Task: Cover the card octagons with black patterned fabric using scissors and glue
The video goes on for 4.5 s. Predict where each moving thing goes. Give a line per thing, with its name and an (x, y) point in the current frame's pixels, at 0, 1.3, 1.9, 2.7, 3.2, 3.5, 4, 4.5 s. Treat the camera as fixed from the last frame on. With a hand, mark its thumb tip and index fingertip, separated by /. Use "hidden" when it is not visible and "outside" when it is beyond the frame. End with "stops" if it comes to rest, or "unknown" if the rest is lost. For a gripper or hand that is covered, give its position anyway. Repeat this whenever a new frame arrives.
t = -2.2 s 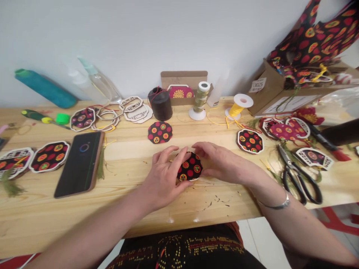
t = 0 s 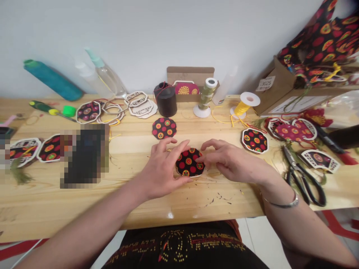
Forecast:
left hand: (189, 173)/(191, 140) (184, 170)/(187, 162) (183, 165)/(185, 158) (172, 163)/(188, 167) (167, 157)/(178, 160) (170, 160)/(183, 163) (172, 159)/(189, 155) (175, 154)/(182, 149)
right hand: (222, 162)/(206, 170) (204, 176)/(206, 189) (217, 164)/(214, 178) (227, 159)/(221, 172) (223, 156)/(218, 168) (215, 161)/(212, 174) (211, 157)/(211, 170) (207, 157)/(207, 169)

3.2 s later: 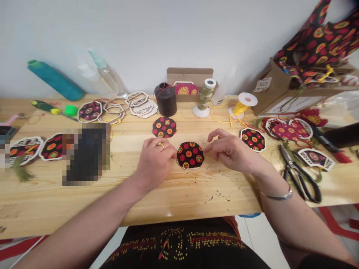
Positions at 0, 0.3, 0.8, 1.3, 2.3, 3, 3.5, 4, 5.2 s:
left hand: (167, 155)/(178, 158) (170, 158)/(182, 161) (172, 157)/(188, 153) (175, 152)/(181, 148) (174, 161)/(183, 157) (172, 159)/(179, 150) (174, 163)/(182, 138) (177, 160)/(183, 131) (176, 160)/(185, 132)
right hand: (222, 154)/(217, 166) (214, 159)/(211, 172) (210, 156)/(210, 167) (206, 156)/(206, 166) (206, 165)/(207, 178) (225, 142)/(217, 148) (203, 160)/(199, 164) (199, 171)/(195, 177) (200, 173)/(199, 180)

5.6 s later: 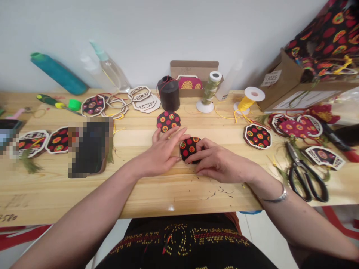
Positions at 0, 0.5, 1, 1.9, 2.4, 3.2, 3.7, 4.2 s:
left hand: (179, 155)/(188, 127) (178, 155)/(187, 127) (179, 155)/(187, 127) (177, 156)/(190, 146) (177, 156)/(190, 150) (177, 156)/(191, 152) (177, 156)/(190, 152) (176, 157)/(183, 147)
right hand: (198, 174)/(199, 180) (198, 175)/(198, 180) (199, 175)/(200, 180) (213, 169)/(224, 180) (216, 161)/(224, 171) (213, 150)/(214, 158) (213, 151)/(214, 160) (202, 155)/(203, 156)

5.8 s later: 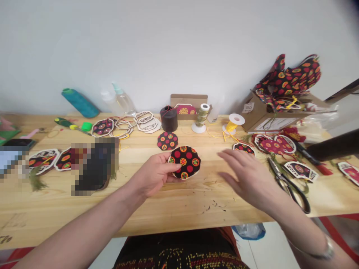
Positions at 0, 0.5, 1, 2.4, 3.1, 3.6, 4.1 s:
card octagon covered with black patterned fabric: (185, 162) (179, 157) (181, 157) (177, 152) (177, 153) (177, 151) (163, 143)
black-handled scissors: (285, 183) (281, 184) (294, 165) (202, 162) (203, 160) (211, 153) (207, 152)
left hand: (186, 167)/(188, 159) (177, 161)/(178, 153) (178, 164)/(181, 154) (176, 160)/(178, 151) (177, 160)/(178, 152) (175, 160)/(177, 151) (164, 149)/(161, 139)
right hand: (221, 171)/(218, 156) (285, 190)/(288, 195) (281, 176)/(287, 161) (195, 169)/(203, 161) (195, 167)/(206, 164) (200, 157)/(210, 161) (207, 157)/(214, 157)

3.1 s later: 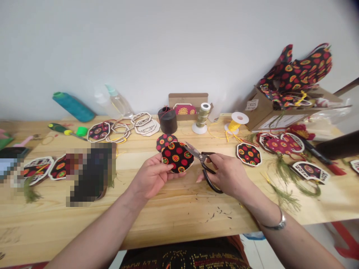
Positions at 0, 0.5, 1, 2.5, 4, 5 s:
card octagon covered with black patterned fabric: (177, 157) (177, 156) (161, 147) (194, 175) (198, 186) (194, 171)
black-handled scissors: (205, 164) (214, 157) (209, 154) (215, 148) stops
left hand: (177, 165)/(178, 156) (175, 165)/(177, 155) (163, 153)/(159, 143) (189, 174)/(194, 171) (193, 185)/(200, 180) (178, 158)/(183, 163)
right hand: (197, 171)/(209, 167) (202, 160)/(213, 164) (209, 160)/(216, 159) (197, 167)/(200, 173) (202, 159)/(200, 158) (201, 162)/(203, 165)

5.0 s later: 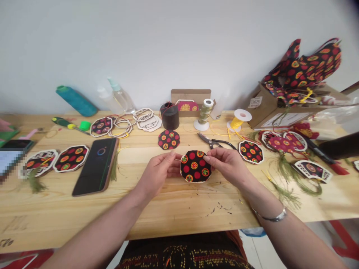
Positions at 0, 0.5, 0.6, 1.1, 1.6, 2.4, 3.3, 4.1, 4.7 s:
card octagon covered with black patterned fabric: (196, 167) (188, 160) (188, 160) (188, 160) (188, 158) (206, 143) (201, 160) (196, 167) (194, 169)
patterned fabric octagon cutout: (168, 140) (168, 140) (168, 140) (168, 140) (168, 140) (168, 140) (176, 152) (170, 169) (166, 157)
black-handled scissors: (217, 143) (214, 146) (214, 146) (223, 141) (228, 136) stops
left hand: (180, 153)/(184, 159) (181, 158)/(182, 160) (181, 158)/(182, 159) (182, 158)/(183, 158) (183, 158)/(185, 155) (169, 147)/(168, 143) (172, 153)/(173, 157) (177, 160)/(176, 158) (180, 157)/(178, 152)
right hand: (203, 158)/(204, 161) (221, 153)/(220, 147) (224, 154)/(221, 149) (226, 146)/(225, 147) (192, 150)/(198, 162) (216, 150)/(217, 154) (215, 147)/(210, 146) (212, 155)/(205, 149) (215, 144)/(212, 136)

